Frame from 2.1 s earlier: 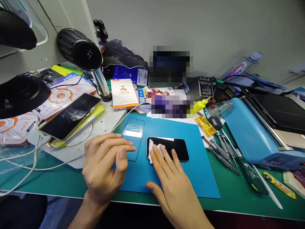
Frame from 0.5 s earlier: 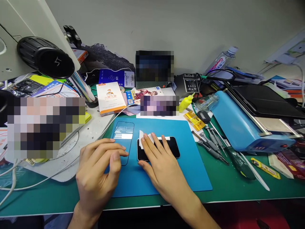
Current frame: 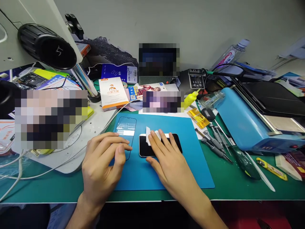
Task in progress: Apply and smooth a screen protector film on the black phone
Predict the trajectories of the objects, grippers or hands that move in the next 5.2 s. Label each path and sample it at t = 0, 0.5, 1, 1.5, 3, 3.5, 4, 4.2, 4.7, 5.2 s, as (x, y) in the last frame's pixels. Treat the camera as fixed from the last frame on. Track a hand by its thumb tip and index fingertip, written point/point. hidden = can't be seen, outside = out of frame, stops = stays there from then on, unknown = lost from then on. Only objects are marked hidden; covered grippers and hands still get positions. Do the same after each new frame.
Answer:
white cleaning wipe: (152, 135) (158, 135) (168, 140) (179, 146) (180, 149) (178, 149) (174, 147) (169, 137) (163, 135) (156, 135)
left hand: (121, 146)/(131, 150) (122, 146)/(131, 150) (129, 143)/(133, 138) (146, 156)/(146, 130) (146, 154)/(143, 132) (146, 155)/(143, 132) stops
right hand: (147, 161)/(148, 138) (154, 160)/(153, 137) (164, 164)/(165, 139) (174, 168)/(177, 144) (173, 172)/(178, 146) (172, 172)/(176, 146) (167, 171)/(170, 145) (163, 160)/(166, 137) (156, 159)/(158, 137) (148, 161)/(151, 137)

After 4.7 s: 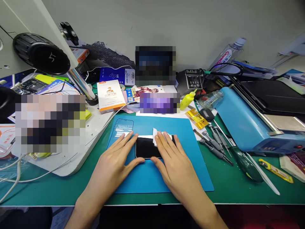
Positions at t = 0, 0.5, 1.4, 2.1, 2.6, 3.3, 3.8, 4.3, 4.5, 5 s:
white cleaning wipe: (159, 137) (152, 136) (138, 137) (138, 156) (144, 153) (149, 144) (154, 149) (160, 150) (161, 141) (168, 137)
left hand: (142, 159)/(138, 136) (141, 158)/(138, 136) (107, 152)/(120, 152) (105, 152)/(116, 162) (106, 152)/(118, 160) (108, 151)/(120, 157) (109, 150)/(120, 156) (109, 149)/(121, 157) (111, 151)/(121, 158) (110, 150)/(121, 155)
right hand: (152, 161)/(155, 139) (144, 163)/(147, 139) (130, 164)/(134, 140) (126, 181)/(131, 153) (135, 174)/(138, 149) (142, 166)/(143, 144) (147, 170)/(148, 145) (152, 172)/(153, 147) (154, 162)/(155, 139) (164, 159)/(164, 138)

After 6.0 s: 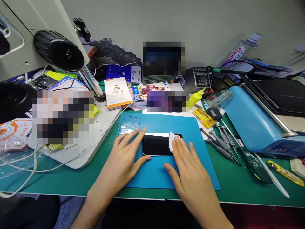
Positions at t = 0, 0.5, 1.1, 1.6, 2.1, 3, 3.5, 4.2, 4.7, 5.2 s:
white cleaning wipe: (174, 142) (164, 139) (148, 146) (155, 152) (177, 143) (179, 138) (201, 138) (202, 135) stops
clear screen protector with black border: (129, 135) (129, 135) (129, 135) (129, 135) (129, 135) (129, 135) (129, 135) (179, 178) (179, 180) (168, 144)
left hand: (148, 153)/(146, 130) (143, 153)/(148, 130) (135, 154)/(146, 130) (136, 151)/(143, 126) (137, 150)/(146, 128) (137, 148)/(147, 130) (133, 150)/(117, 131) (143, 186)/(159, 194) (152, 192)/(166, 195) (147, 152)/(144, 119)
right hand: (163, 163)/(170, 140) (151, 164)/(156, 140) (150, 167)/(147, 145) (153, 172)/(154, 147) (167, 165)/(170, 142) (175, 159)/(178, 137) (211, 144)/(206, 134) (235, 164)/(186, 169) (212, 166)/(184, 170) (196, 158)/(187, 132)

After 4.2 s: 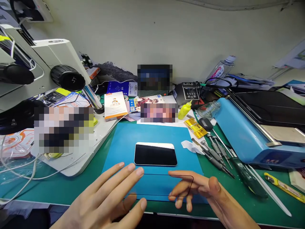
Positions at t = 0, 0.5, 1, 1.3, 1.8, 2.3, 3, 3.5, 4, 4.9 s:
clear screen protector with black border: (162, 184) (164, 187) (155, 151) (158, 150) (156, 153) stops
left hand: (128, 193)/(140, 199) (138, 201)/(148, 201) (134, 159)/(133, 128) (141, 164)/(142, 135) (142, 169)/(142, 141) (140, 163)/(140, 142) (139, 162)/(139, 141) (139, 164)/(137, 142) (138, 163)/(137, 143) (138, 164)/(138, 144)
right hand: (208, 169)/(170, 176) (190, 172)/(170, 178) (178, 165)/(173, 140) (172, 161)/(169, 138) (171, 162)/(167, 139) (170, 163)/(166, 140) (171, 163)/(165, 140) stops

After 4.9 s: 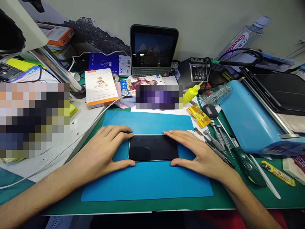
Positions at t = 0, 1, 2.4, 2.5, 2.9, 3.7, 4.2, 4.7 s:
right hand: (171, 161)/(166, 133) (171, 161)/(173, 121) (136, 191)/(127, 155) (138, 181)/(130, 150) (138, 192)/(129, 160) (139, 167)/(131, 151) (134, 192)/(128, 165) (144, 171)/(137, 161)

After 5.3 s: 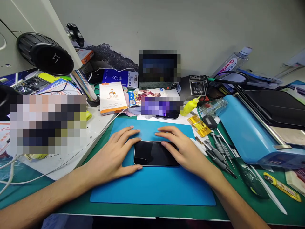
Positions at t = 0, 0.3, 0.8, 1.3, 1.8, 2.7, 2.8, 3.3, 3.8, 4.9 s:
right hand: (164, 142)/(154, 137) (154, 149)/(153, 140) (153, 149)/(151, 143) (155, 161)/(152, 135) (158, 151)/(153, 131) (161, 148)/(153, 133) (164, 143)/(154, 133) (161, 155)/(153, 134) (162, 158)/(153, 133) (167, 146)/(155, 133)

